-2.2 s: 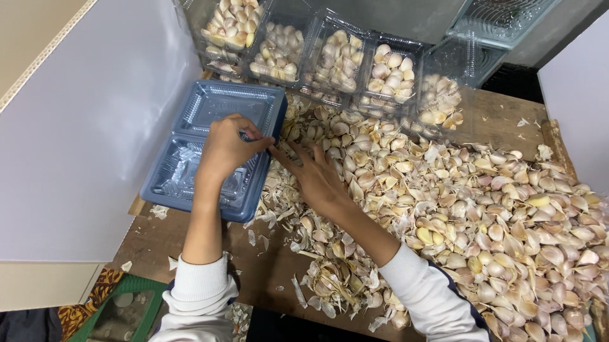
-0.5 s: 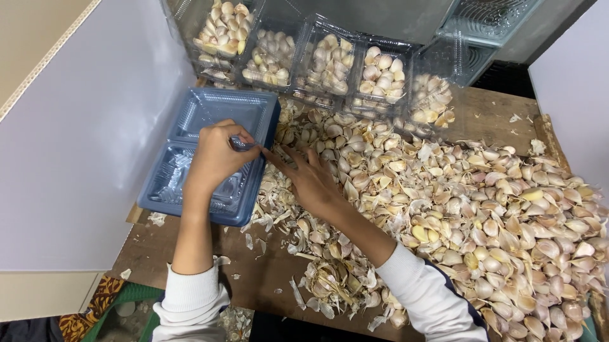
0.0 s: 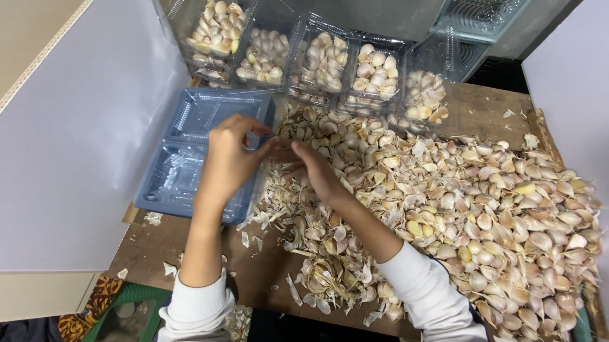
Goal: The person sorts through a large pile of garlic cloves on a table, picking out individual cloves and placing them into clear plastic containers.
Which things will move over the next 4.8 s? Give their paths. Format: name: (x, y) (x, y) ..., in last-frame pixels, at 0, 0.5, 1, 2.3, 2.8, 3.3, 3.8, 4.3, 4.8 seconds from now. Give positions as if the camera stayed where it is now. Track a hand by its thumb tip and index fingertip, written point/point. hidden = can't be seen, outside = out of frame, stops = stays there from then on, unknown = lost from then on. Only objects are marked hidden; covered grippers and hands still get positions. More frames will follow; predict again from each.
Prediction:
clear plastic clamshell container: (221, 152) (350, 155) (401, 164) (403, 169) (390, 169) stops
yellow peeled garlic clove: (524, 188) (524, 188) (524, 188) (484, 175) (414, 193) (423, 193) stops
left hand: (276, 141)/(269, 135) (291, 126)/(288, 99) (359, 157)/(369, 132) (369, 176)/(375, 144) (358, 173)/(369, 140) (355, 172)/(364, 143) (357, 167)/(365, 141) stops
right hand: (295, 144)/(278, 143) (401, 143)/(390, 126) (468, 163)/(450, 155) (499, 170)/(492, 160) (420, 195)/(422, 189) (460, 190)/(462, 190) (507, 239)/(512, 243) (506, 231)/(506, 232) (498, 237)/(500, 230)

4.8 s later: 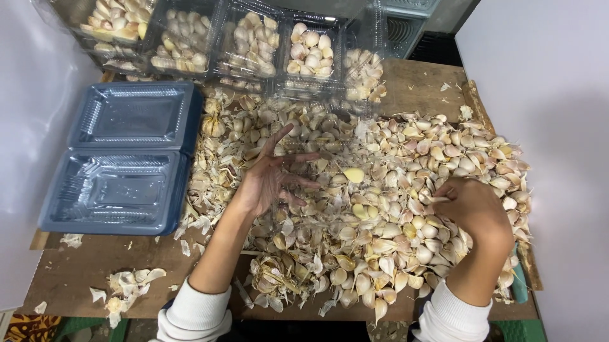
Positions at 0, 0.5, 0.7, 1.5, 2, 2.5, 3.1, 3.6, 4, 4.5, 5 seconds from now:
pale garlic clove: hidden hidden hidden hidden hidden (394, 195) (376, 200) (362, 205) stops
right hand: (433, 210)/(435, 202) (363, 201)/(360, 189) (360, 204)/(359, 192) (413, 213)/(413, 200) (415, 215)/(411, 201) (387, 209)/(381, 192) (368, 207)/(360, 198) (381, 199)/(385, 192) (447, 161)/(449, 154) stops

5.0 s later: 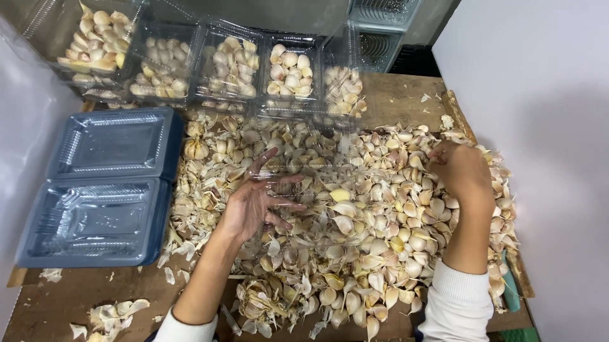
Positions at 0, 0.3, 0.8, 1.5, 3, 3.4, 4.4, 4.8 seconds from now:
pinkish tan garlic clove: hidden (398, 171) (329, 230) (330, 230) (333, 235) (333, 236) (334, 231) (334, 231)
plump pale pink garlic clove: hidden hidden hidden hidden (386, 142) (338, 169) hidden hidden
right hand: (430, 172)/(429, 162) (403, 183)/(386, 169) (336, 243)/(324, 228) (336, 238)/(327, 231) (402, 141)/(404, 142) (337, 163)/(338, 158) (397, 315)/(396, 294) (406, 320)/(394, 307)

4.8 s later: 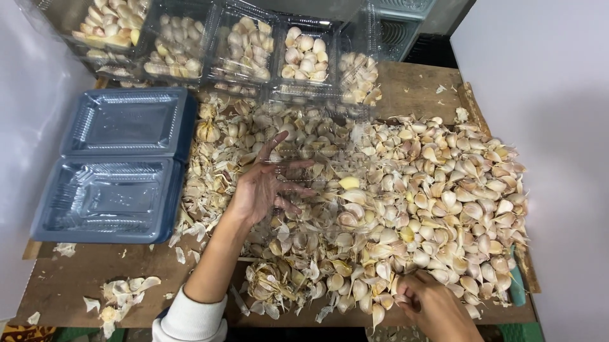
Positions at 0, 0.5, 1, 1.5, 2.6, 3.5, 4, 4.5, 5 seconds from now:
pinkish white garlic clove: (403, 296) (419, 271) (342, 182) (331, 184) (335, 189) stops
slender pinkish garlic clove: hidden hidden hidden hidden hidden (478, 141) (348, 190) (334, 200) (337, 199)
right hand: (411, 310)/(400, 297) (417, 277)/(411, 269) (344, 190)/(340, 177) (342, 192)/(334, 185) (479, 166)/(476, 156) (472, 147)/(473, 135) (356, 199)/(344, 183) (351, 209)/(337, 192) (404, 151)/(402, 146)

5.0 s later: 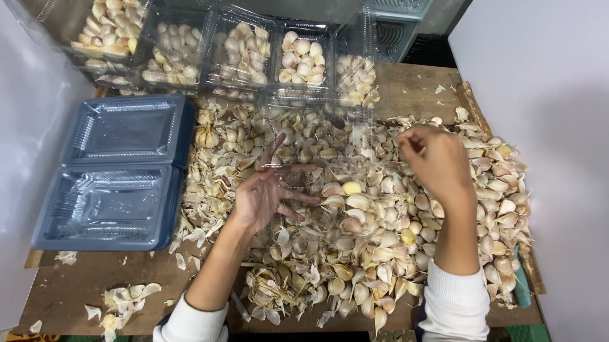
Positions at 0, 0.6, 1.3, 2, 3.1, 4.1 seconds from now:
beige garlic clove: hidden (413, 148) (334, 212) (338, 218) (336, 217) (332, 215)
off-white garlic clove: hidden hidden hidden hidden (453, 173) (334, 229)
left hand: (271, 170)/(277, 141) (272, 171)/(283, 140) (271, 168)/(289, 144) (273, 168)/(305, 154) (276, 169)/(285, 137) (274, 167)/(283, 136)
right hand: (401, 152)/(399, 147) (412, 164)/(410, 152) (342, 228)/(333, 207) (351, 214)/(341, 205) (457, 180)/(454, 173) (338, 239)/(335, 228)

